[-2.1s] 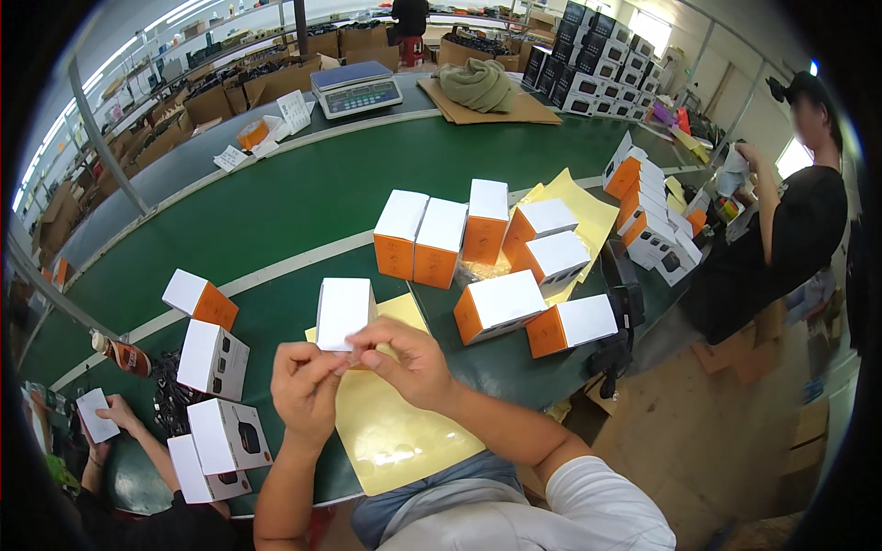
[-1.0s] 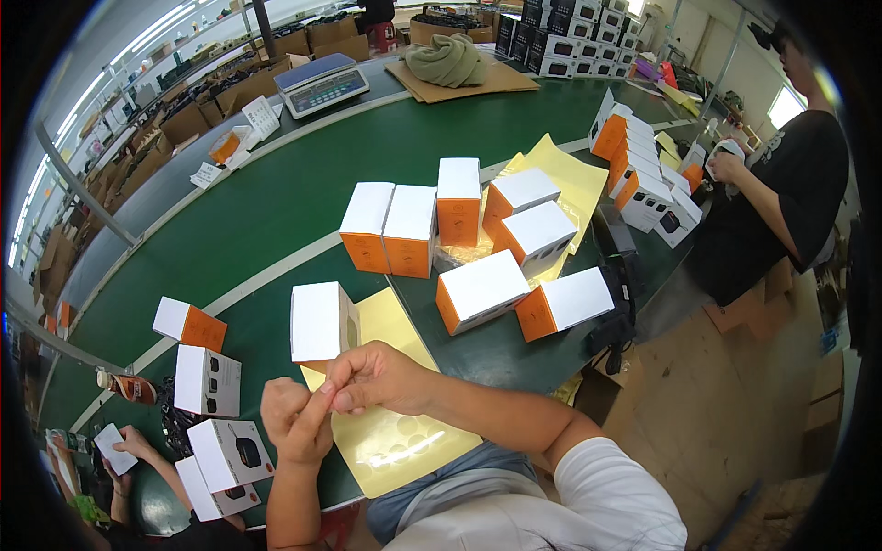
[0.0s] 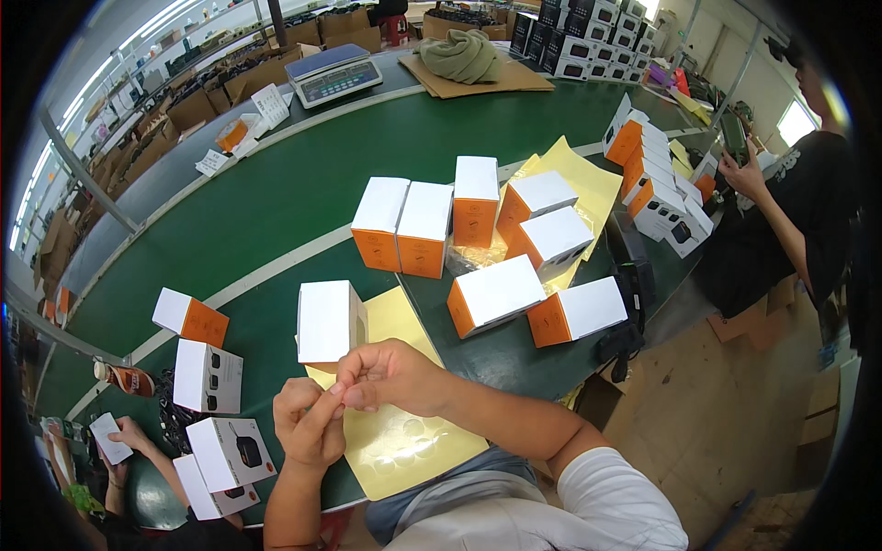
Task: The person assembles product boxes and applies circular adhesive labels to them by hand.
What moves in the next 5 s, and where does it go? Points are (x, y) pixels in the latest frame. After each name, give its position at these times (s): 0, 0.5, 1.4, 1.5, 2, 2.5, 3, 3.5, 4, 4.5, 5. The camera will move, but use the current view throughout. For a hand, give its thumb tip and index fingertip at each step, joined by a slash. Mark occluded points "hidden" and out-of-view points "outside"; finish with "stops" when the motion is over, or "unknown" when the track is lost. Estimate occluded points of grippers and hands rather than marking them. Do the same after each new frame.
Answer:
left hand: (351, 398)/(341, 384) (336, 392)/(328, 377) (370, 394)/(370, 374) (377, 390)/(380, 370) (393, 382)/(381, 358) (404, 390)/(413, 376) (401, 413)/(408, 406) (408, 423)/(422, 416) (392, 420)/(407, 409) (376, 446)/(361, 411) (367, 414)/(357, 382)
right hand: (353, 398)/(344, 391) (342, 398)/(327, 399) (367, 376)/(369, 381) (382, 365)/(390, 370) (389, 340)/(402, 351) (394, 336)/(410, 348) (375, 363)/(369, 385) (379, 398)/(383, 403) (364, 376)/(365, 401) (358, 368)/(333, 375) (484, 494)/(480, 490)

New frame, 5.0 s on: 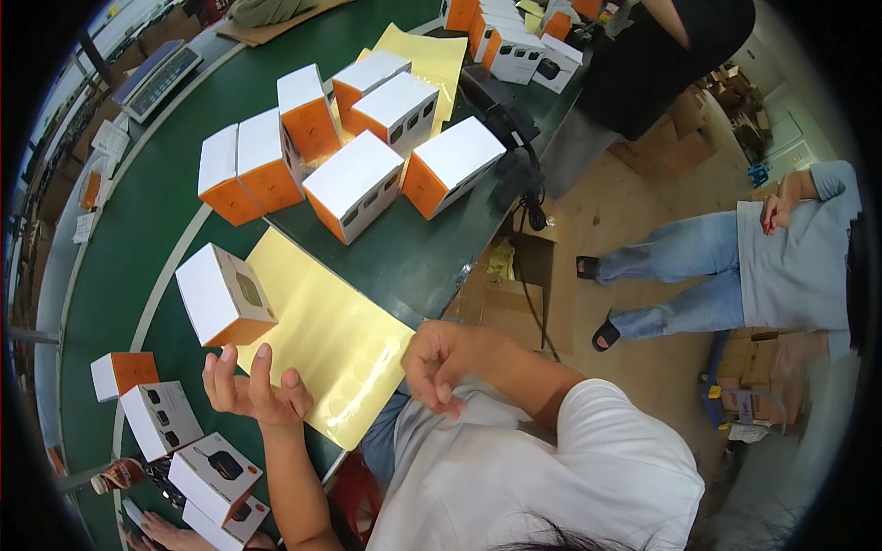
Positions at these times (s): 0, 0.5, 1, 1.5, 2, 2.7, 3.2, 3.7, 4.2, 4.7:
white and orange product box: (225, 296) (225, 296) (225, 296) (225, 296) (225, 296) (225, 296) (225, 296) (219, 297) (227, 343) (222, 349)
red utility knife: (774, 215) (774, 215) (774, 215) (410, 247) (398, 255) (263, 319) (300, 295) (315, 283) stops
left hand: (287, 371)/(260, 343) (283, 362)/(266, 352) (278, 350)/(265, 341) (270, 346)/(263, 343) (224, 354)/(208, 349) (220, 360)/(210, 357) (217, 332)/(202, 316) (232, 321)/(185, 314) (288, 346)/(201, 308) (278, 351)/(192, 322)
right hand: (439, 397)/(435, 395) (517, 280)/(517, 270) (459, 310)/(464, 317) (463, 259)/(452, 239) (416, 248)/(417, 238) (285, 315)/(275, 304) (288, 303)/(258, 253) (258, 296)/(224, 239) (270, 324)/(233, 307) (266, 357)/(221, 327)

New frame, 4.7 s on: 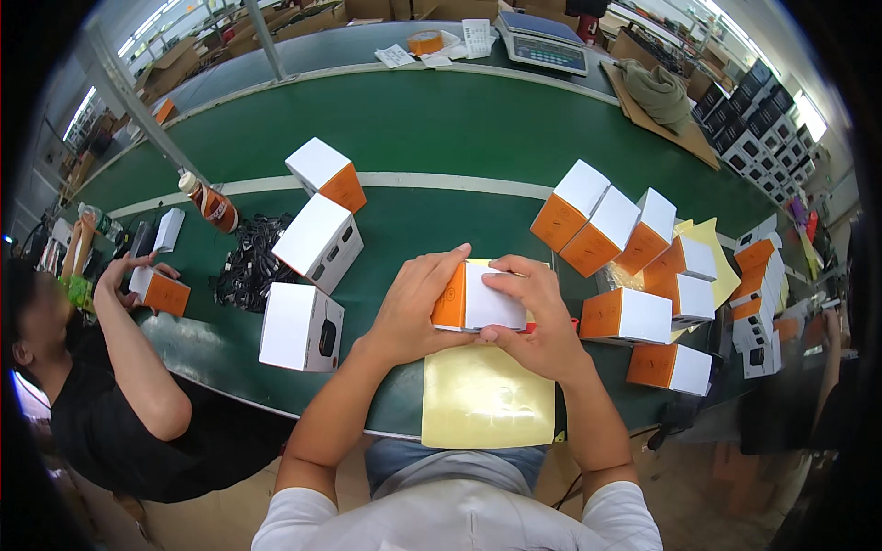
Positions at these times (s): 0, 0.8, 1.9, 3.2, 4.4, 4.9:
white and orange product box: (478, 296) (496, 316) (482, 292) (219, 350) (229, 339) (229, 339)
white and orange product box: (302, 326) (302, 326) (302, 326) (302, 326) (433, 320) (430, 326)
left hand: (484, 336)/(469, 246) (485, 365)/(491, 260) (458, 288)/(437, 241) (239, 349)/(208, 369) (467, 389)/(376, 281) (457, 362)/(413, 328)
right hand: (484, 334)/(490, 283) (608, 265)/(579, 263) (505, 307)/(536, 277) (477, 337)/(497, 270) (445, 380)/(454, 283) (459, 357)/(455, 325)

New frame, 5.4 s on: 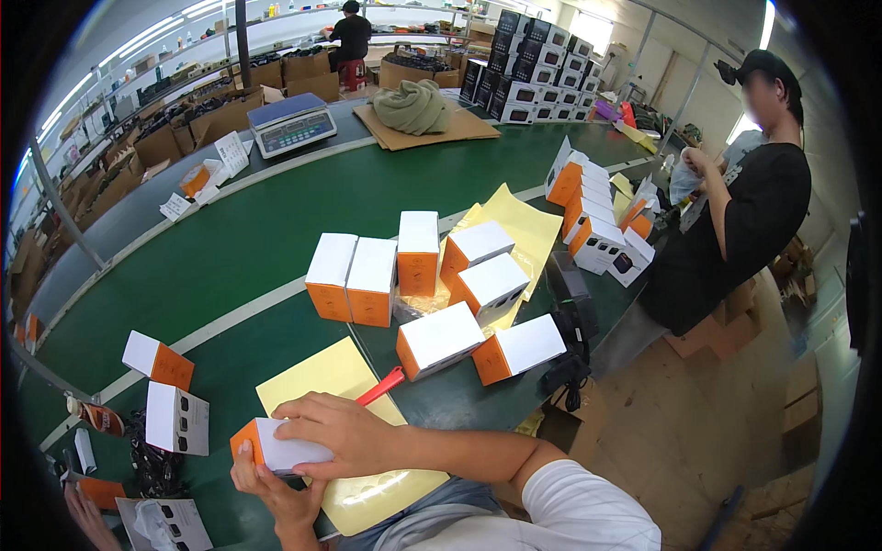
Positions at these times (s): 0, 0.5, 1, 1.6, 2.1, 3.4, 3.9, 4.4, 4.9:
white and orange product box: (280, 448) (273, 449) (279, 444) (283, 443) (274, 442) (270, 423) (276, 413) (266, 432) (273, 411)
product in white plastic bag: hidden hidden (296, 452) (288, 456) (290, 451) (300, 442) (305, 430) (277, 433) (289, 414)
coiled black cable: hidden hidden hidden hidden hidden (277, 419) (266, 428) (171, 492) hidden
left hand: (325, 464)/(259, 460) (319, 465)/(274, 459) (306, 468)/(250, 460) (308, 475)/(242, 458) (306, 465)/(240, 460) (265, 431)/(255, 423) (270, 430)/(259, 424) (172, 481)/(159, 481) (277, 438)/(276, 417)
right hand: (305, 470)/(285, 433) (319, 468)/(284, 419) (307, 430)/(283, 389) (297, 427)/(297, 423) (309, 447)/(312, 438) (325, 437)/(303, 444) (325, 420)/(297, 425) (320, 424)/(292, 426) (311, 456)/(296, 349)

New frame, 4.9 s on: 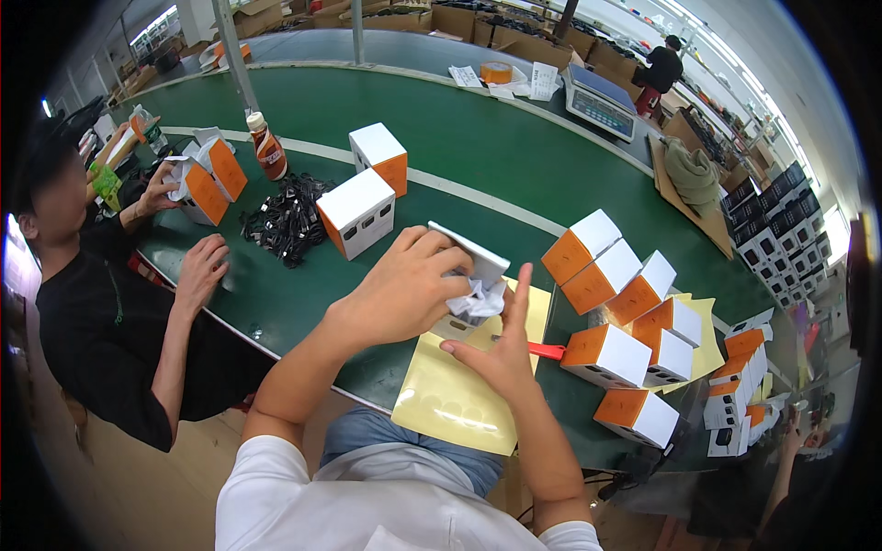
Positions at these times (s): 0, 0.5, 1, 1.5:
white and orange product box: (467, 285) (498, 269) stops
product in white plastic bag: (477, 299) (420, 248) (367, 324) (427, 311)
left hand: (445, 305)/(463, 290) (366, 196)/(380, 188) (321, 306)/(329, 306) (353, 320)/(373, 309)
right hand: (448, 342)/(528, 263) (465, 318)/(535, 261) (453, 356)/(543, 311) (438, 345)/(466, 294)

